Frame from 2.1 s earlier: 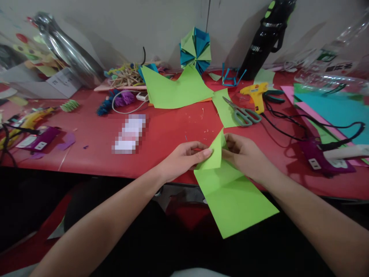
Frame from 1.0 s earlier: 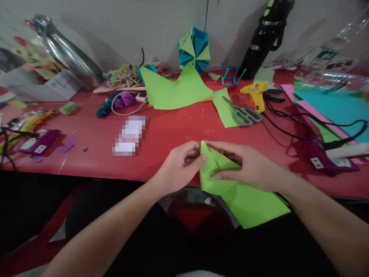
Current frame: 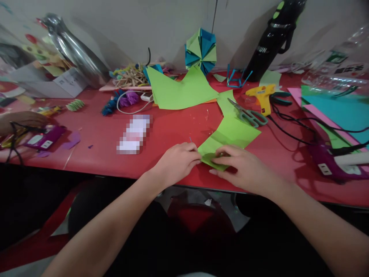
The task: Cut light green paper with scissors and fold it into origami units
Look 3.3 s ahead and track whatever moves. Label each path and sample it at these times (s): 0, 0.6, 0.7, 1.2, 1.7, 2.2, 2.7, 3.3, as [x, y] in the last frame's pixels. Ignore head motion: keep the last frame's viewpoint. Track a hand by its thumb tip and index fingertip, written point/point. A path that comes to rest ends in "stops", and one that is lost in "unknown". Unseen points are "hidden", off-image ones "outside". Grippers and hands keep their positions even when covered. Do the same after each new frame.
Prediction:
folded light green paper: [229, 138] [228, 138] [228, 137] [228, 136] [228, 137] [228, 136] [227, 135] [219, 136]
left hand: [199, 160]/[202, 162] [192, 152]/[194, 156] [192, 152]/[193, 156] [190, 152]/[189, 157] [199, 155]/[191, 157] [190, 164]/[193, 160] [191, 166]/[192, 163] [192, 169]/[194, 171]
right hand: [212, 170]/[211, 167] [216, 152]/[218, 157] [214, 151]/[217, 154] [205, 156]/[216, 152] [204, 156]/[215, 152] [204, 155]/[215, 151] [206, 155]/[212, 151] [204, 159]/[209, 162]

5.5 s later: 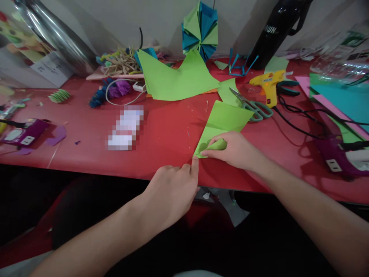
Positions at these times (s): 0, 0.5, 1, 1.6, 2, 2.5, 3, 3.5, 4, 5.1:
folded light green paper: [221, 129] [220, 129] [220, 129] [222, 129] [222, 129] [224, 129] [223, 129] [224, 131] [225, 130] [232, 142]
left hand: [193, 185]/[196, 162] [195, 186]/[196, 161] [193, 188]/[193, 161] [203, 185]/[191, 171] [204, 180]/[192, 166] [224, 197]/[215, 159] [232, 196]/[218, 157] [230, 194]/[218, 158] [221, 190]/[217, 158] [202, 157]/[201, 149]

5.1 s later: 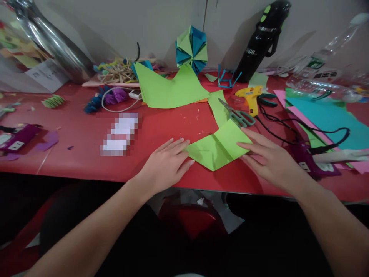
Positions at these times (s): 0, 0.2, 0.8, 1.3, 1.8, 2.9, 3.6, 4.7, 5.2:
folded light green paper: [219, 148] [212, 146] [209, 159] [202, 161] [196, 167] [196, 169] [195, 170] [198, 166] [198, 166]
left hand: [193, 162]/[192, 154] [193, 160]/[195, 151] [197, 168]/[206, 165] [197, 172]/[200, 147] [193, 163]/[190, 144] [195, 164]/[192, 136] [196, 164]/[192, 137] [191, 156]/[194, 140] [190, 156]/[196, 141]
right hand: [244, 156]/[234, 146] [237, 161]/[228, 155] [218, 141]/[214, 132] [209, 142]/[209, 133] [201, 155]/[192, 153] [197, 158]/[191, 152] [197, 159]/[192, 156] [202, 150]/[198, 142] [204, 149]/[197, 142]

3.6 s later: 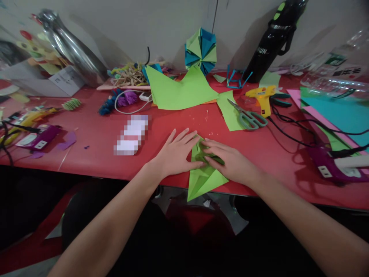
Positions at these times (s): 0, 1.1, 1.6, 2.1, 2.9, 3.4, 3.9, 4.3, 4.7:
left hand: [206, 164]/[201, 137] [200, 156]/[204, 141] [200, 156]/[205, 142] [200, 156]/[204, 141] [201, 157]/[205, 137] [199, 155]/[206, 140] [215, 167]/[207, 139] [217, 180]/[207, 139] unknown
right hand: [207, 159]/[202, 156] [212, 150]/[207, 143] [214, 150]/[207, 142] [214, 150]/[207, 143] [214, 150]/[207, 144] [214, 150]/[207, 144] [221, 179]/[229, 180] [224, 156]/[221, 152] [215, 149]/[213, 145]

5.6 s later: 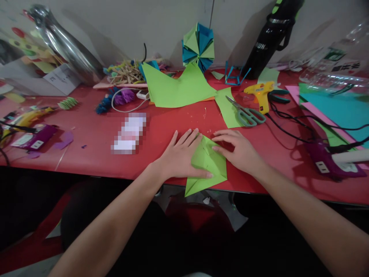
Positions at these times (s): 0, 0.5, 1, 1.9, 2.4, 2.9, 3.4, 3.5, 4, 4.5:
folded light green paper: [206, 164] [205, 163] [205, 164] [205, 164] [204, 164] [205, 164] [204, 163] [203, 163] [200, 154] [210, 127]
right hand: [214, 146]/[211, 140] [216, 148]/[206, 142] [216, 149]/[206, 141] [226, 158]/[220, 148] [210, 151]/[206, 137] [221, 158]/[216, 146] [220, 155]/[218, 149] [217, 154]/[218, 149] [206, 146]/[217, 147] [219, 138]/[222, 129]

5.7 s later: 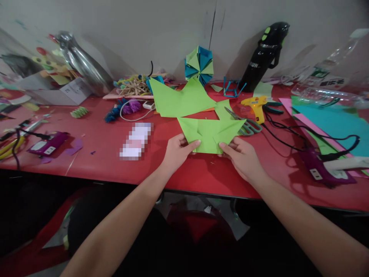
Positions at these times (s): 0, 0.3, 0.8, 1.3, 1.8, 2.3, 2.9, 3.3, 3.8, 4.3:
folded light green paper: [210, 136] [209, 136] [211, 135] [208, 138] [214, 149] [213, 158] [212, 154] [209, 151] [207, 144] [215, 153]
left hand: [200, 141]/[198, 137] [199, 140]/[198, 136] [200, 142]/[197, 138] [205, 146]/[196, 135] [198, 138]/[194, 138] [208, 153]/[209, 146] [207, 153]/[204, 143] [202, 150]/[199, 138] [195, 146]/[199, 137] [208, 154]/[208, 146]
right hand: [220, 144]/[221, 141] [220, 144]/[220, 139] [221, 144]/[221, 139] [217, 149]/[232, 124] [232, 139]/[226, 137] [225, 141]/[226, 138] [232, 138]/[230, 133] [230, 143]/[223, 142] [221, 151]/[215, 151] [227, 137]/[230, 127]

